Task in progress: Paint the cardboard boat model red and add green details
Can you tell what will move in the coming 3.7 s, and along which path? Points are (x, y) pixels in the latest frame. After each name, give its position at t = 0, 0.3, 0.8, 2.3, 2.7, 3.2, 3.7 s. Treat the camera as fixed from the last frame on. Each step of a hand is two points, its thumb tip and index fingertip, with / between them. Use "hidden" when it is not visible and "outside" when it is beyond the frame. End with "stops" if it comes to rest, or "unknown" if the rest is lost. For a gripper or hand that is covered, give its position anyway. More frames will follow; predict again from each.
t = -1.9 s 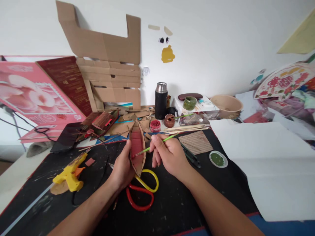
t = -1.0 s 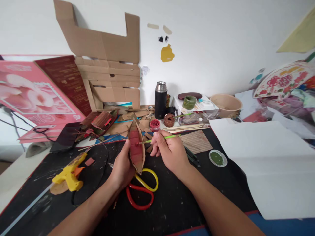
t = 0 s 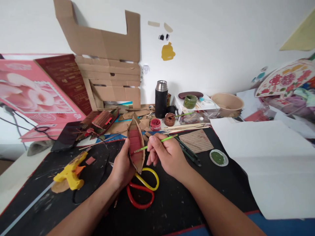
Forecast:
cardboard boat model: (136, 146) (137, 146) (138, 146) (141, 149) (141, 149) (142, 150) (140, 147)
green-handled paintbrush: (156, 144) (156, 143) (158, 140) (162, 137) (162, 136) (163, 134) (163, 137)
left hand: (135, 138)/(144, 137) (135, 138)/(145, 139) (135, 139)/(145, 138) (137, 138)/(145, 135) (137, 139)/(147, 136) (137, 139)/(145, 135) (134, 140)/(138, 133)
right hand: (150, 135)/(149, 151) (151, 134)/(150, 149) (156, 130)/(151, 143) (161, 127)/(156, 142) (161, 125)/(156, 139) (163, 125)/(158, 138) (160, 130)/(154, 141)

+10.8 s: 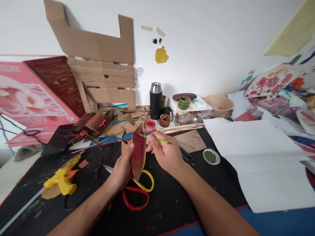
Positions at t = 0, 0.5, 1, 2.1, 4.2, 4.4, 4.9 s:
green-handled paintbrush: (156, 138) (157, 136) (162, 132) (162, 132) (154, 141) (158, 138) (162, 135)
right hand: (149, 135)/(148, 146) (152, 132)/(150, 142) (160, 126)/(153, 136) (161, 124)/(155, 135) (149, 136)/(148, 148) (152, 133)/(150, 143) (156, 131)/(153, 140)

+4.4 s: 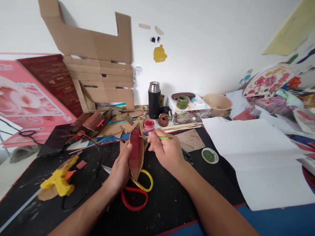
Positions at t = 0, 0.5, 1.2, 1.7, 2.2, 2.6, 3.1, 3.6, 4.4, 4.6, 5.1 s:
green-handled paintbrush: (156, 138) (160, 134) (161, 134) (160, 134) (161, 133) (159, 135) (162, 132) (161, 133) (158, 141) (158, 140) (160, 140)
left hand: (131, 142)/(136, 136) (133, 144)/(138, 137) (133, 142)/(140, 140) (135, 142)/(142, 140) (135, 141)/(142, 140) (135, 142)/(141, 140) (132, 146)/(141, 143) stops
right hand: (151, 132)/(148, 143) (154, 130)/(151, 140) (156, 129)/(151, 139) (155, 129)/(150, 139) (157, 129)/(152, 138) (153, 130)/(149, 140) (160, 126)/(154, 135) (158, 127)/(150, 136) (149, 134)/(149, 145) (153, 132)/(152, 145) (155, 130)/(154, 143)

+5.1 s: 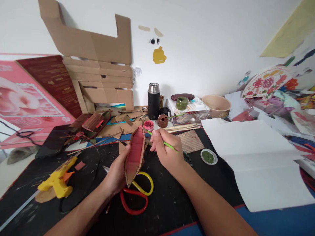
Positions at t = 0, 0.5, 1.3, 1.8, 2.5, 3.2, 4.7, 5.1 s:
left hand: (133, 147)/(140, 144) (132, 146)/(140, 143) (133, 144)/(139, 137) (132, 143)/(139, 138) unknown
right hand: (154, 131)/(153, 144) (151, 133)/(152, 146) (149, 136)/(145, 143) (149, 136)/(148, 146) (149, 136)/(149, 148) (149, 134)/(149, 147) (157, 130)/(154, 142) (156, 130)/(153, 142)

